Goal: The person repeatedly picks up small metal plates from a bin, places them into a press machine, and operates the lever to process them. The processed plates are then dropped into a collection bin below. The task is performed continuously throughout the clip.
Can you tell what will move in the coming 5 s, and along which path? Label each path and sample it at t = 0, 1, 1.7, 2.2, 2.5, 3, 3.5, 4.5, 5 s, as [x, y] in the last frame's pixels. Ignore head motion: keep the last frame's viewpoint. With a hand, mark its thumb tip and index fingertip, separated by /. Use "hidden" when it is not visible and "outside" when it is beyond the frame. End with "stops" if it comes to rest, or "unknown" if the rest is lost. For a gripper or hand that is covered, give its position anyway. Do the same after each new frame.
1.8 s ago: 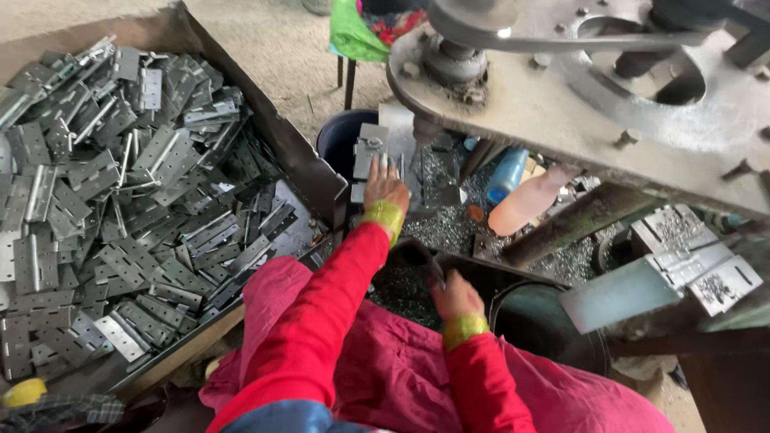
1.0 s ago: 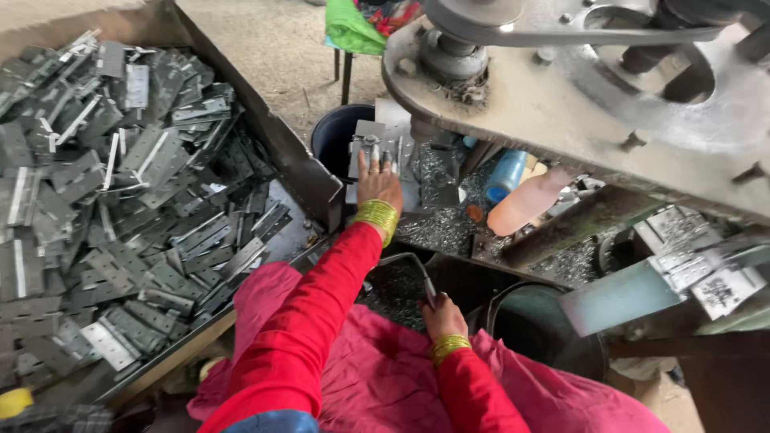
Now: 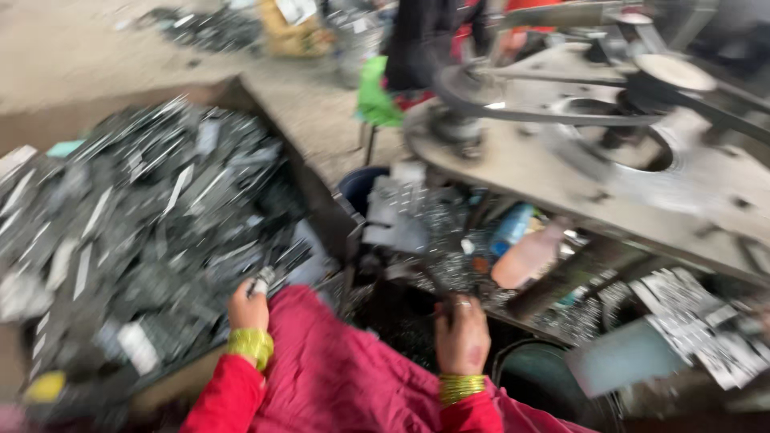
bent metal lever handle: [436, 286] [433, 269] [437, 272] [438, 274] [440, 282] [437, 301] [434, 303] [428, 309] [429, 311]
steel hinge plate: hidden hidden [203, 303] [182, 307] [218, 297] [413, 237] [407, 228] stops
left hand: [262, 276]/[259, 273] [225, 333]/[169, 317] [205, 314]/[174, 316] [178, 308]/[173, 305] [232, 289]/[224, 286] [423, 267]/[428, 248] [413, 249]/[404, 249] [392, 210]/[395, 205] [417, 262]/[419, 246]
right hand: [441, 309]/[450, 297] [457, 315]/[466, 284] [452, 314]/[461, 283] [458, 314]/[462, 291] [457, 303]/[471, 294] [451, 324]/[462, 312] [440, 325]/[451, 316] [431, 339]/[443, 325] [431, 339]/[444, 326]

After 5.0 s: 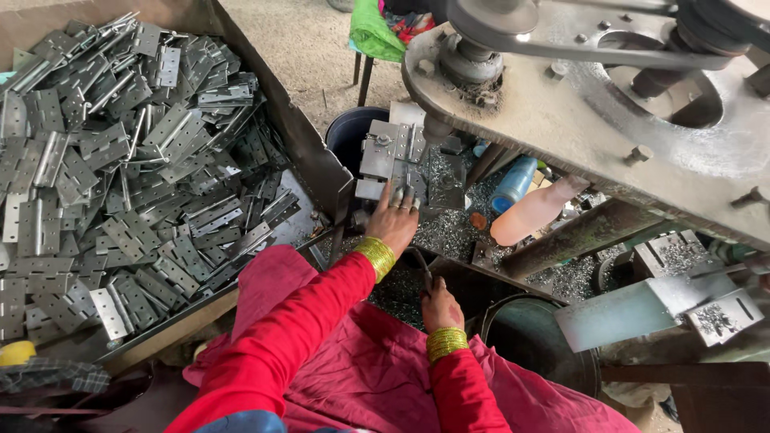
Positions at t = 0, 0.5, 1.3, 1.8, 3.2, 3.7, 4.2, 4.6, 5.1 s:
steel hinge plate: [405, 183] [404, 176] [403, 159] [402, 148] [416, 164] [401, 185] [396, 168] [398, 164] [397, 149]
left hand: [413, 217]/[416, 200] [406, 201]/[393, 202] [401, 190]/[399, 181] [409, 178]/[409, 164] [426, 184]/[426, 179] [403, 211]/[396, 210] [406, 195]/[400, 189] [411, 185]/[412, 162] [401, 184]/[400, 170]
right hand: [424, 294]/[438, 281] [425, 285]/[440, 274] [430, 288]/[443, 285] [434, 283]/[447, 282] [429, 271]/[445, 261] [418, 271]/[440, 260] [425, 288]/[440, 283] [424, 289]/[440, 285] [425, 292]/[442, 291]

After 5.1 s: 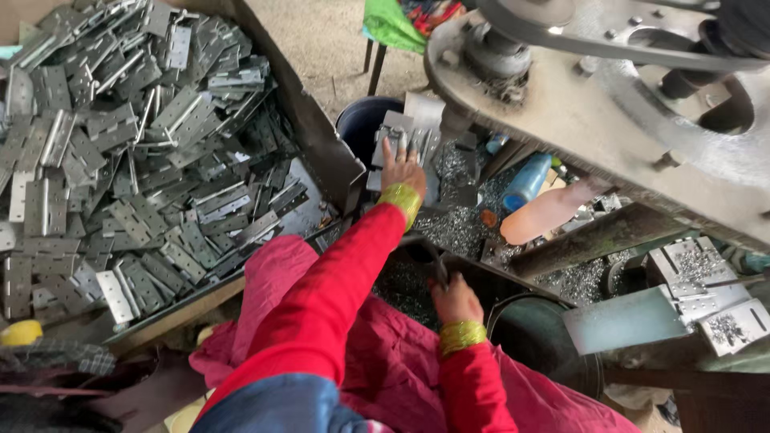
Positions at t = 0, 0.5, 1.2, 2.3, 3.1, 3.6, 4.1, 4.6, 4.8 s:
bent metal lever handle: [437, 260] [439, 255] [436, 240] [436, 253] [431, 265] [433, 265] [436, 261] stops
steel hinge plate: hidden hidden [99, 313] [413, 170] [415, 156] [415, 145] [418, 135] [421, 164] [419, 174]
left hand: [412, 177]/[411, 163] [418, 201]/[419, 178] [142, 287]/[113, 290] [418, 198]/[408, 200] [415, 193]/[414, 181] [418, 177]/[417, 167] [418, 170]/[416, 158] [435, 181]/[445, 161] [435, 183]/[428, 180]
right hand: [431, 287]/[448, 288] [437, 290]/[452, 288] [446, 275]/[465, 273] [431, 273]/[449, 268] [426, 295]/[441, 294] [432, 293]/[447, 292] [432, 287]/[448, 282] [434, 269]/[449, 259] [432, 273]/[450, 263]

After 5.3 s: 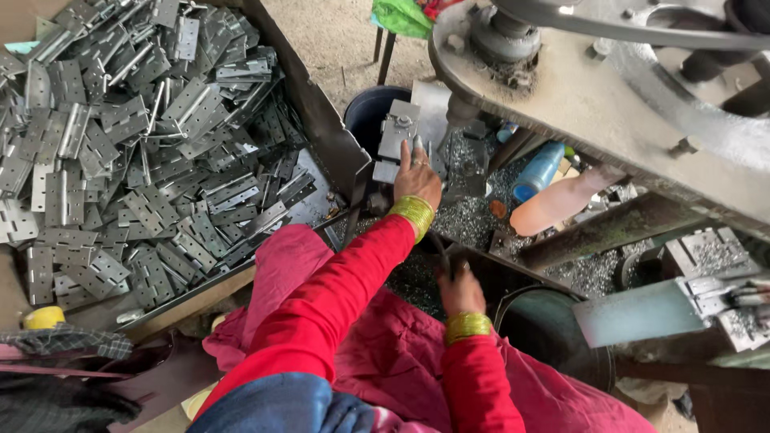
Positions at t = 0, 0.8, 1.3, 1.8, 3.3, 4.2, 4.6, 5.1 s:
bent metal lever handle: [440, 253] [446, 247] [446, 246] [440, 251] [437, 258] [440, 211] [385, 230] [385, 230]
steel hinge plate: [423, 156] [420, 156] [420, 146] [417, 148] [424, 125] stops
left hand: [432, 183]/[419, 178] [431, 184]/[419, 184] [428, 176]/[419, 178] [421, 177]/[417, 166] [431, 155]/[426, 145] [183, 294]/[170, 287] [240, 251]/[211, 227] [266, 206]/[264, 199]
right hand: [438, 272]/[454, 267] [445, 272]/[458, 266] [445, 265]/[459, 268] [437, 278]/[451, 280] [431, 290]/[443, 288] [464, 244]/[482, 221] outside [418, 286]/[401, 245]

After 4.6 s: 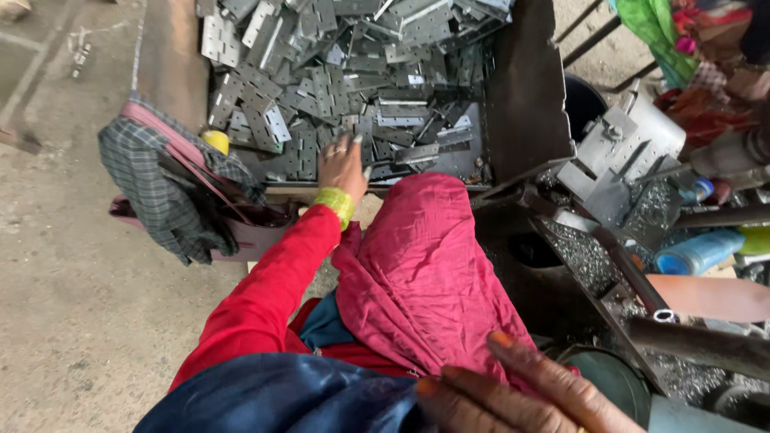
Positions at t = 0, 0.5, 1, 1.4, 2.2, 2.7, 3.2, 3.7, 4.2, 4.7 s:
bent metal lever handle: [611, 247] [611, 247] [582, 246] [576, 259] [554, 269] [548, 270] [534, 276] [560, 269] [550, 265] [562, 270]
steel hinge plate: hidden [421, 139] [552, 185] [598, 197] [613, 168] [619, 154] [623, 146] [591, 182] [607, 178] [603, 175]
left hand: [369, 168]/[358, 134] [412, 139]/[413, 132] [527, 185]/[541, 166] [569, 228]/[563, 220] [573, 203]/[574, 194] [600, 184]/[595, 170] [593, 177]/[595, 169] [564, 232]/[580, 189] [599, 202]/[600, 187] [587, 207]/[582, 189]
right hand: [454, 427]/[425, 375] [622, 318]/[631, 270] [581, 284]/[597, 287] [562, 286]/[587, 272] [542, 295]/[552, 301] [534, 296]/[546, 304] [522, 300]/[535, 307] [567, 286]/[583, 284] [552, 287]/[565, 284] [558, 288]/[572, 285]

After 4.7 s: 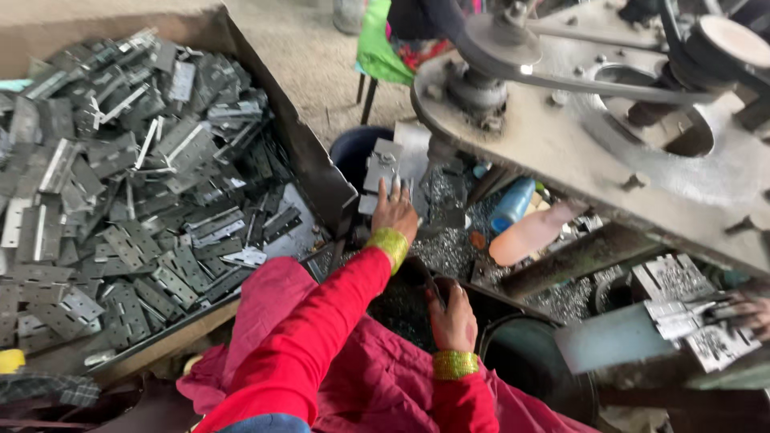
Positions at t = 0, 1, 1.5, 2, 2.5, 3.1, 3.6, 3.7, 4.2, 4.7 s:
bent metal lever handle: [427, 277] [421, 286] [419, 290] [424, 287] [425, 282] [421, 250] [424, 254] [425, 256] [420, 260] [428, 268]
steel hinge plate: [402, 192] [400, 189] [399, 182] [401, 173] [408, 166] stops
steel hinge plate: hidden hidden hidden hidden hidden [138, 242] [142, 244] [144, 245] [181, 256] [405, 206]
left hand: [416, 218]/[406, 206] [408, 218]/[404, 206] [406, 205]/[402, 200] [406, 207]/[405, 195] [417, 188]/[410, 170] [204, 261]/[168, 241] [208, 278]/[178, 248] [208, 284]/[180, 248] [195, 272]/[200, 250] [399, 224]/[415, 215]
right hand: [432, 294]/[441, 284] [415, 316]/[429, 315] [415, 320]/[429, 317] [425, 315]/[438, 314] [425, 317]/[439, 316] [447, 284]/[454, 283] [451, 289]/[455, 289] [450, 288]/[454, 289] [439, 292]/[443, 291] [434, 292]/[441, 288]

